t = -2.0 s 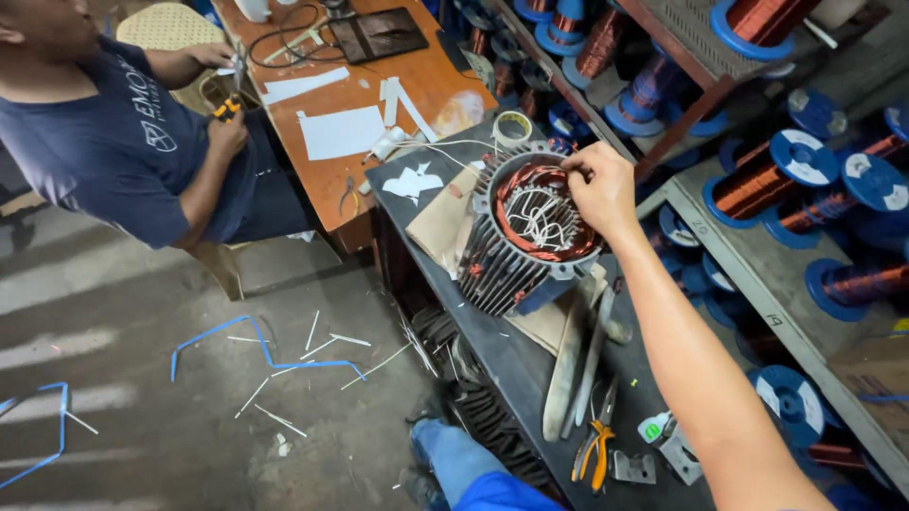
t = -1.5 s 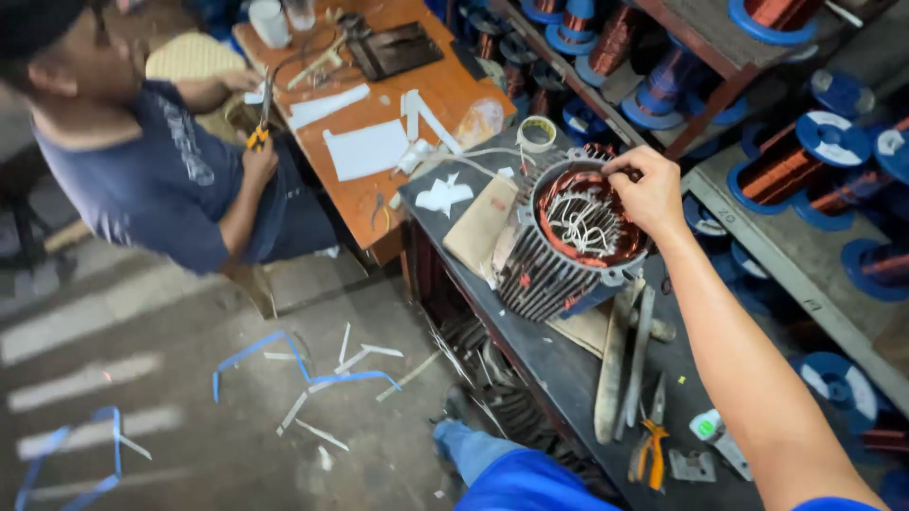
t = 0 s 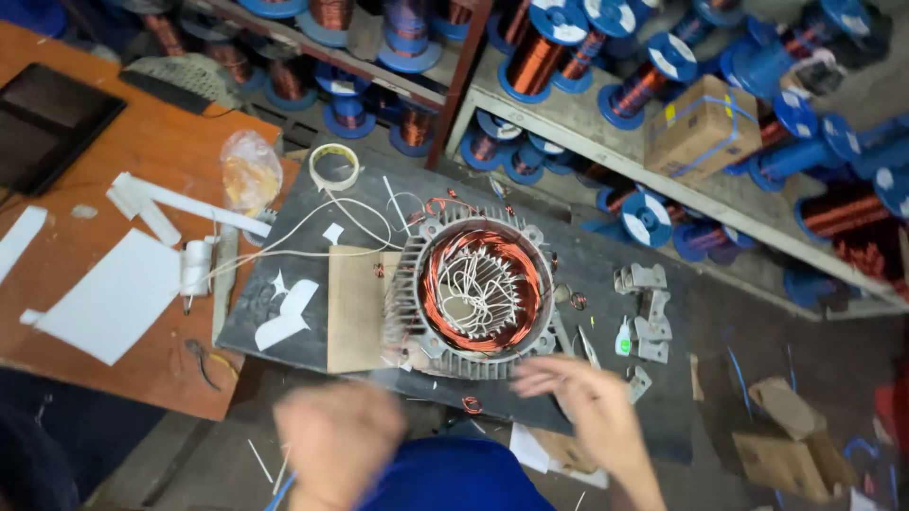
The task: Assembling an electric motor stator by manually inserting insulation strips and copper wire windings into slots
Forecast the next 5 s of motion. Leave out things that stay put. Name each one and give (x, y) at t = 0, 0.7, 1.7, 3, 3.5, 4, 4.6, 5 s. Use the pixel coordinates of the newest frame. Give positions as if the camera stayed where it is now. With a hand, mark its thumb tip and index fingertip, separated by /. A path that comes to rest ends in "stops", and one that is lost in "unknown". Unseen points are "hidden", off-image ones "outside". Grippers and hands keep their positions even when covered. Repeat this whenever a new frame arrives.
small white insulation strip: hidden (539, 243) (488, 247) (479, 244) (484, 239) (505, 239) (532, 244) (532, 244)
left hand: (383, 396)/(388, 403) (455, 265)/(440, 229) (465, 246)/(446, 200) (466, 245)/(445, 198) (464, 245)/(444, 193) (477, 250)/(454, 198) (380, 261)/(388, 255) (381, 289)/(376, 265)
right hand: (570, 387)/(529, 366) (526, 237)/(520, 229) (498, 239)/(508, 244) (493, 235)/(500, 232) (497, 228)/(508, 230) (511, 231)/(512, 228) (553, 329)/(530, 309) (543, 301)/(532, 285)

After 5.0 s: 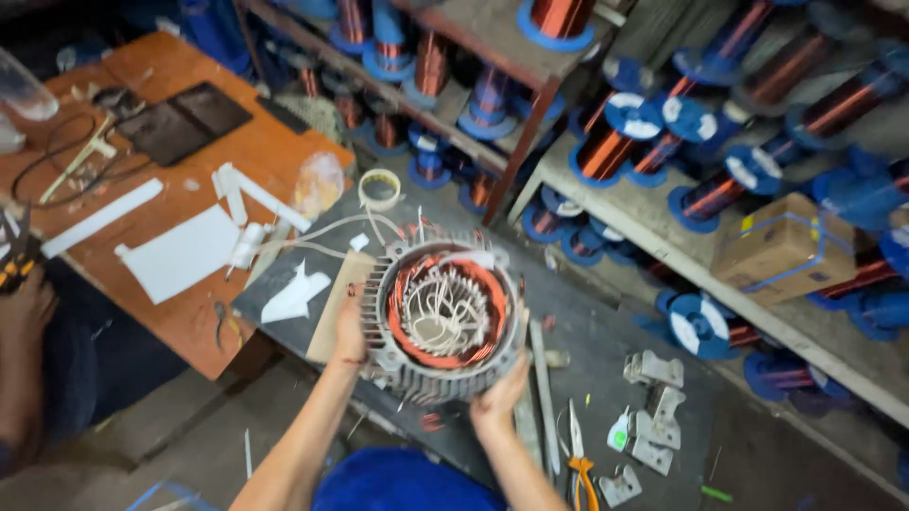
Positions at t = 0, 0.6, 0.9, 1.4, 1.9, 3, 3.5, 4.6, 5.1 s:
small white insulation strip: (474, 258) (474, 258) (432, 247) (442, 242) (440, 242) hidden hidden hidden hidden
left hand: (371, 299)/(376, 278) (316, 275)/(316, 270) (419, 252)/(415, 248) (435, 247)/(430, 250) (433, 252)/(426, 253) (433, 256)/(423, 254) (436, 254)/(426, 255) (434, 249)/(427, 245) (436, 257)/(425, 253)
right hand: (517, 351)/(514, 335) (544, 248)/(544, 235) (447, 243)/(450, 241) (469, 236)/(464, 240) (466, 242)/(459, 246) (447, 246)/(453, 247) (445, 243)/(456, 248) (459, 245)/(459, 251) (451, 247)/(452, 255)

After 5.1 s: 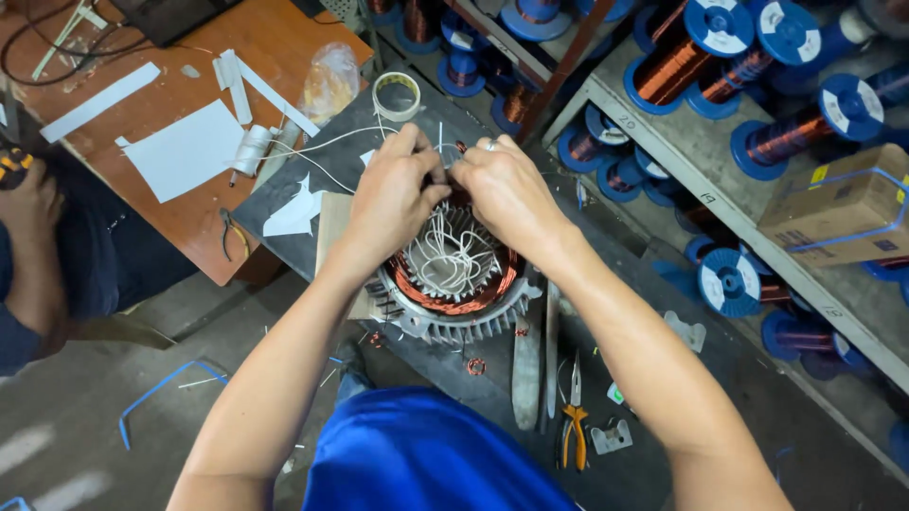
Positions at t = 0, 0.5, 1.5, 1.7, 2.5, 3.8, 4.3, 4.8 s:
right hand: (467, 182)/(467, 191) (479, 189)/(480, 189) (480, 197)/(471, 192) (471, 197)/(472, 194) (479, 194)/(460, 191) (468, 198)/(454, 192) (487, 192)/(483, 196) (461, 188)/(463, 199)

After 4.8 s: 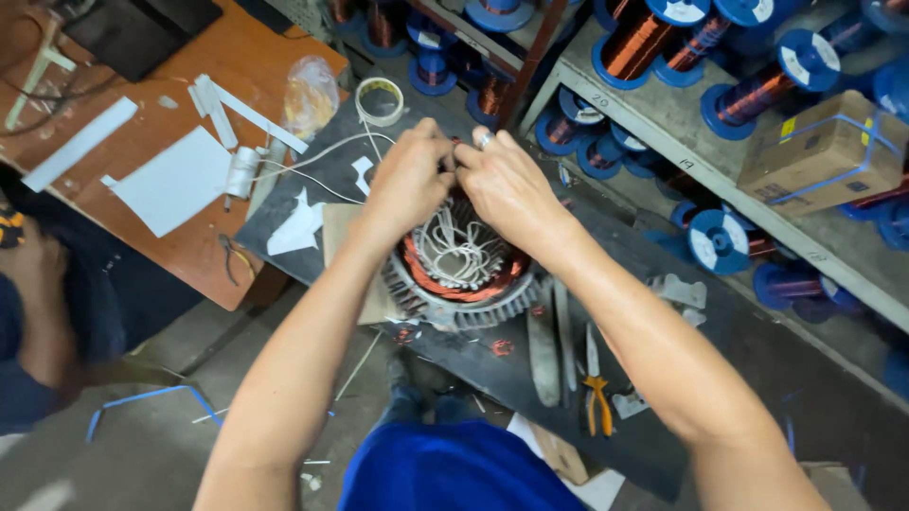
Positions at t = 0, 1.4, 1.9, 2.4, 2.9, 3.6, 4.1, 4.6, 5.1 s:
right hand: (466, 175)/(468, 185) (475, 181)/(473, 172) (466, 184)/(472, 182) (468, 183)/(463, 172) (472, 180)/(474, 172) (478, 181)/(476, 177) (491, 177)/(485, 182) (490, 173)/(488, 180) (483, 188)/(482, 184)

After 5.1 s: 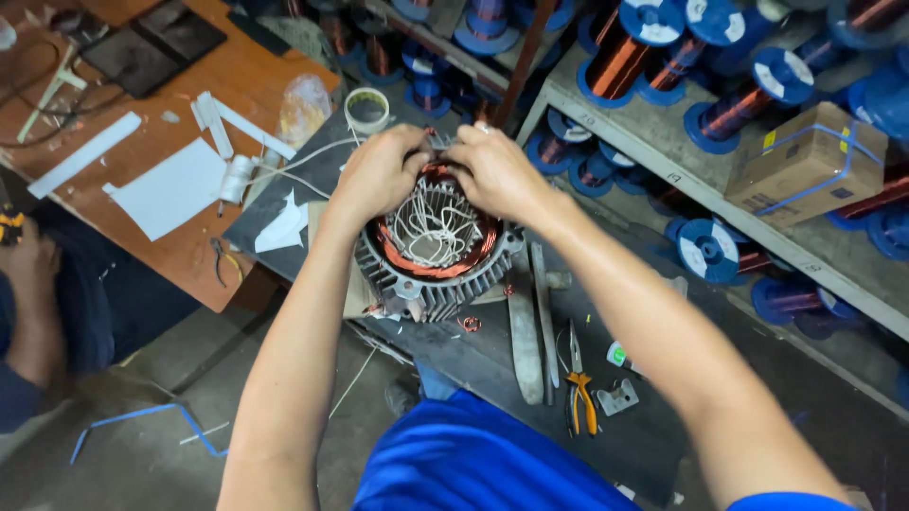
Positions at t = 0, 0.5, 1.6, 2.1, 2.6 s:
left hand: (427, 154)/(430, 153) (427, 158)/(427, 158) (428, 153)/(428, 154) (417, 143)/(432, 143) (290, 223)/(303, 222)
right hand: (455, 173)/(454, 170) (449, 174)/(450, 169) (455, 178)/(441, 168) (462, 164)/(452, 143) (546, 187)/(551, 166)

